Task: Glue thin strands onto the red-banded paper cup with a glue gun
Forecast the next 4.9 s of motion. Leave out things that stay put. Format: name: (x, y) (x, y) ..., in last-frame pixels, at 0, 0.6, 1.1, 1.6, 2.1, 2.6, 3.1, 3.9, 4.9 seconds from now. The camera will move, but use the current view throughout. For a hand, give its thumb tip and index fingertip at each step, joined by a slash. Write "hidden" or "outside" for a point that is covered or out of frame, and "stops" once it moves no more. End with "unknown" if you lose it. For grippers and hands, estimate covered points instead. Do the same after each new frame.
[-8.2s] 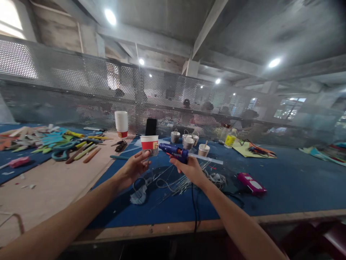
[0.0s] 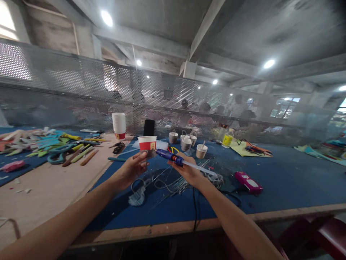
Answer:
red-banded paper cup: (148, 146) (147, 145) (145, 144) (148, 147) (147, 147) (150, 150) (152, 150) stops
blue glue gun: (171, 157) (172, 155) (175, 151) (171, 163) (169, 164) (166, 166) stops
thin gray string: (151, 173) (150, 171) (150, 171) (152, 172) (154, 171) (160, 167) (161, 165) stops
left hand: (148, 154)/(150, 153) (147, 153)/(152, 149) (147, 152)/(150, 150) (151, 157)/(151, 152) (153, 158)/(151, 152) (153, 158)/(153, 153) (153, 159)/(155, 154) stops
right hand: (170, 165)/(172, 162) (170, 161)/(176, 162) (175, 153)/(177, 160) (168, 165)/(177, 169) (149, 166)/(154, 159) (161, 156)/(163, 159) stops

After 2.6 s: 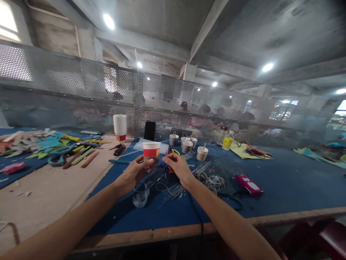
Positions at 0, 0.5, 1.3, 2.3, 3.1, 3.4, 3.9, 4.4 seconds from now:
left hand: (155, 161)/(154, 156) (155, 162)/(156, 157) (155, 163)/(158, 157) (156, 162)/(158, 158) (159, 164)/(158, 160) (159, 163)/(158, 160) (158, 162)/(160, 159) (157, 162)/(161, 159)

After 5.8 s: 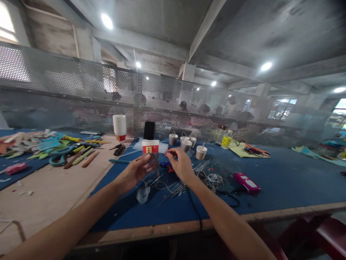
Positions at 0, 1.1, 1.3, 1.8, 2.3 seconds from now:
blue glue gun: (167, 166) (183, 140) (181, 144) (174, 156) (171, 159)
thin gray string: (162, 165) (152, 174) stops
right hand: (169, 154)/(168, 153) (183, 149)/(182, 150) (179, 152)/(180, 155) (170, 164)/(171, 164) (169, 166)/(171, 164)

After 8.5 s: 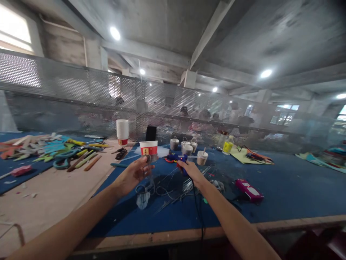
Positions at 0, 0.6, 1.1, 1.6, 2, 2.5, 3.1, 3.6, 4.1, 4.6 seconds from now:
red-banded paper cup: (149, 151) (151, 153) (151, 152) (154, 154) (155, 154) (156, 155) (157, 156) (157, 157) (156, 154) (156, 154)
blue glue gun: (177, 158) (171, 171) (168, 171) stops
thin gray string: (151, 176) (154, 176) (160, 169) (161, 169) stops
left hand: (148, 158)/(150, 158) (152, 160)/(154, 156) (152, 160)/(155, 156) (153, 161)/(158, 156) (153, 162)/(158, 157) (154, 163)/(159, 158) (155, 165)/(159, 158) (157, 166)/(159, 160) (154, 161)/(157, 158) (157, 163)/(159, 159)
right hand: (177, 161)/(180, 167) (169, 167)/(171, 167) (163, 159)/(163, 163) (165, 158)/(166, 162) (166, 159)/(166, 163) (166, 160)/(167, 164) (165, 160)/(167, 164) (165, 160)/(168, 164) (167, 159)/(165, 160) (163, 161)/(163, 163)

